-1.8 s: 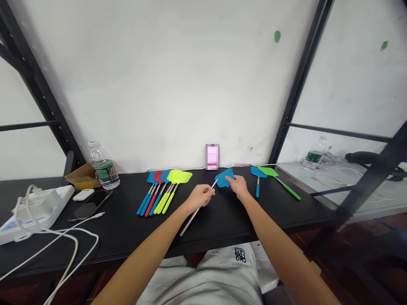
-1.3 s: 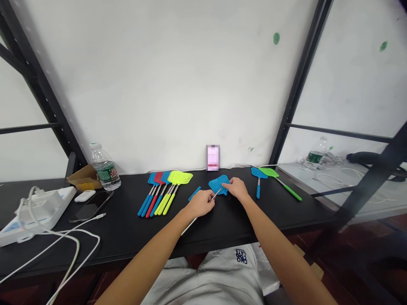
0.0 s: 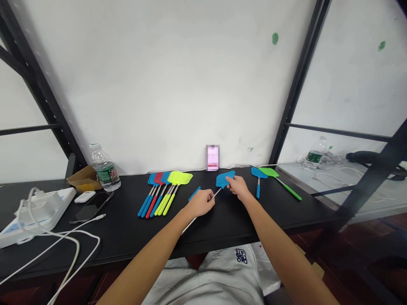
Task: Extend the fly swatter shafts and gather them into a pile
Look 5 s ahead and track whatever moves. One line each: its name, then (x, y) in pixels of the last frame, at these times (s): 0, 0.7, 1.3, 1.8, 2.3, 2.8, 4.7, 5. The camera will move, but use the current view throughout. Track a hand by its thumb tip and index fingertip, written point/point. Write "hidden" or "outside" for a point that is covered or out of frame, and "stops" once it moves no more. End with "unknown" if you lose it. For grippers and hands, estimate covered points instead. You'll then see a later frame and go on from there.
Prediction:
blue fly swatter with metal shaft: (223, 182) (222, 180) (222, 179) (220, 177) (220, 175) (229, 171) (248, 170) (237, 168)
blue handle grip: (194, 194) (194, 194) (194, 194) (194, 194) hidden hidden (206, 191) (209, 192)
left hand: (214, 200)/(214, 202) (212, 194)/(212, 198) (214, 194)/(213, 199) (214, 191)/(212, 196) (216, 190)/(212, 196) (212, 186)/(210, 192) (210, 190)/(208, 194) (215, 190)/(212, 199)
right hand: (225, 178)/(228, 181) (224, 177)/(228, 180) (224, 177)/(226, 182) (220, 177)/(220, 185) (219, 178)/(221, 186) (224, 171)/(224, 178) (244, 166)/(240, 174) (231, 168)/(227, 176)

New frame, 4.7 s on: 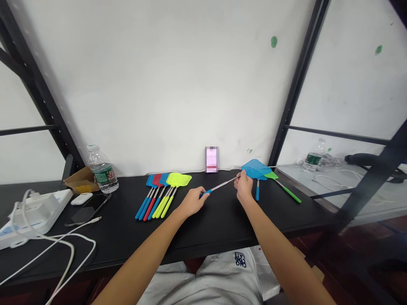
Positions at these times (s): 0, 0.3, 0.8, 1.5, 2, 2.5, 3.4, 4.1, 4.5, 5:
blue fly swatter with metal shaft: (247, 172) (236, 170) (233, 170) (227, 182) (226, 184) (225, 184) (199, 173) (183, 181) stops
blue fly swatter with metal shaft: (258, 182) (258, 182) (258, 182) (258, 182) (258, 182) (258, 182) (258, 182) (255, 177) (254, 178) (248, 172)
blue handle grip: (258, 194) (258, 194) (258, 194) (258, 194) (258, 194) (258, 194) (258, 194) (253, 198) (249, 200) (243, 198)
left hand: (209, 193)/(207, 197) (214, 193)/(210, 201) (214, 192)/(209, 201) (207, 190)/(197, 197) (207, 193)/(197, 195) (207, 194)/(197, 197) (192, 185)/(188, 189) (180, 194)/(178, 190) unknown
right hand: (243, 168)/(239, 176) (230, 171)/(227, 179) (224, 173)/(219, 182) (239, 172)/(238, 181) (236, 174)/(238, 181) (235, 174)/(236, 182) (240, 177)/(243, 177) (253, 187)/(256, 186) (249, 188)/(253, 188) (244, 181)/(246, 186)

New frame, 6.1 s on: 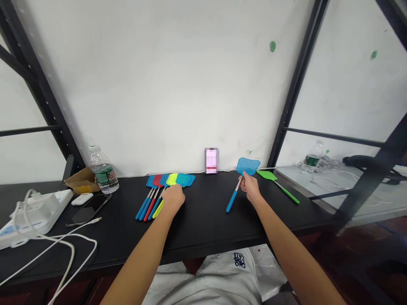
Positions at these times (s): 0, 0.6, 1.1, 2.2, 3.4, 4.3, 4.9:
blue fly swatter with metal shaft: (245, 171) (218, 178) (217, 178) (215, 179) (216, 178) (229, 173) (230, 172)
blue handle grip: (231, 202) (209, 214) (195, 218) (190, 221) (188, 221) (209, 193) (208, 194)
left hand: (180, 195)/(178, 192) (208, 190)/(204, 195) (211, 195)/(206, 201) (214, 188)/(209, 196) (214, 188)/(209, 197) (212, 194)/(210, 199) (214, 191)/(209, 202)
right hand: (242, 171)/(241, 179) (216, 180)/(217, 186) (213, 178)/(213, 187) (214, 180)/(216, 187) (212, 183)/(214, 187) (212, 180)/(215, 190) (211, 182)/(217, 191)

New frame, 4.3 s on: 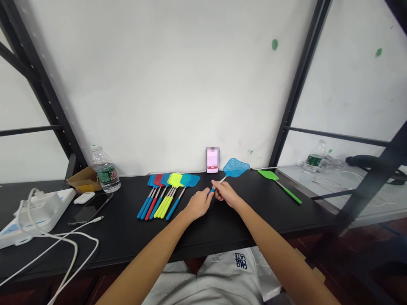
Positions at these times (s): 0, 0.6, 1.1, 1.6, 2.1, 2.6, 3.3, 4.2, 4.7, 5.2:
blue fly swatter with metal shaft: (230, 172) (231, 171) (232, 171) (231, 171) (236, 176) (237, 173) stops
left hand: (213, 194)/(211, 199) (215, 191)/(210, 201) (214, 189)/(209, 203) (214, 190)/(209, 201) (218, 196)/(213, 199) (220, 194)/(218, 205) (223, 189)/(216, 201) (220, 196)/(219, 198) (220, 196)/(219, 199) (223, 191)/(219, 202)
right hand: (213, 180)/(216, 189) (212, 181)/(219, 190) (212, 181)/(219, 191) (215, 178)/(219, 188) (233, 174)/(227, 180) (233, 174)/(231, 179) stops

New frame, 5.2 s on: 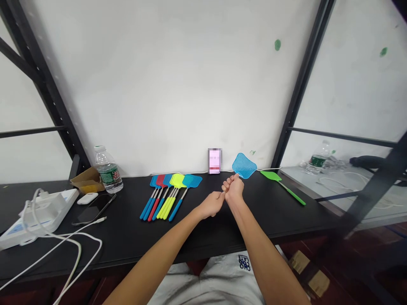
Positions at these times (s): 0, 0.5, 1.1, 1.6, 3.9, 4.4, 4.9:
blue fly swatter with metal shaft: (240, 171) (239, 172) (249, 172) (254, 174) hidden (222, 176) (219, 178)
left hand: (227, 192)/(223, 203) (228, 189)/(221, 202) (227, 194)/(218, 207) (226, 195)/(217, 207) (209, 194)/(206, 195) (218, 188)/(214, 197) (217, 189)/(215, 199)
right hand: (236, 173)/(234, 180) (235, 173)/(233, 180) (244, 174)/(244, 180) (248, 175)/(246, 179) unknown

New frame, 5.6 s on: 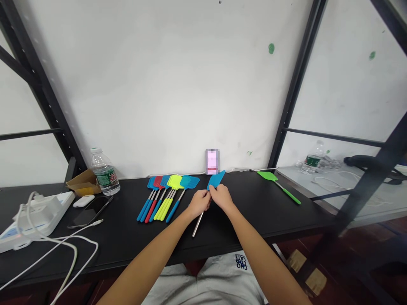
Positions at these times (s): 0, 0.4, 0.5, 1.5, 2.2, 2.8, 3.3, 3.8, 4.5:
blue fly swatter with metal shaft: (214, 182) (214, 182) (214, 182) (220, 180) (222, 185) (222, 187) (224, 188) (224, 188) (216, 182)
left hand: (213, 191)/(210, 201) (215, 189)/(209, 198) (215, 189)/(209, 197) (213, 189)/(209, 198) (219, 199)/(214, 206) (221, 201)/(218, 207) (219, 198)/(216, 206) (219, 199)/(216, 206) (216, 194)/(214, 199)
right hand: (211, 186)/(213, 194) (212, 184)/(213, 194) (212, 183)/(213, 193) (217, 181)/(217, 189) (226, 189)/(234, 190) (226, 190)/(234, 192) (229, 186)/(238, 189) (228, 188)/(237, 189) (219, 182)/(220, 185)

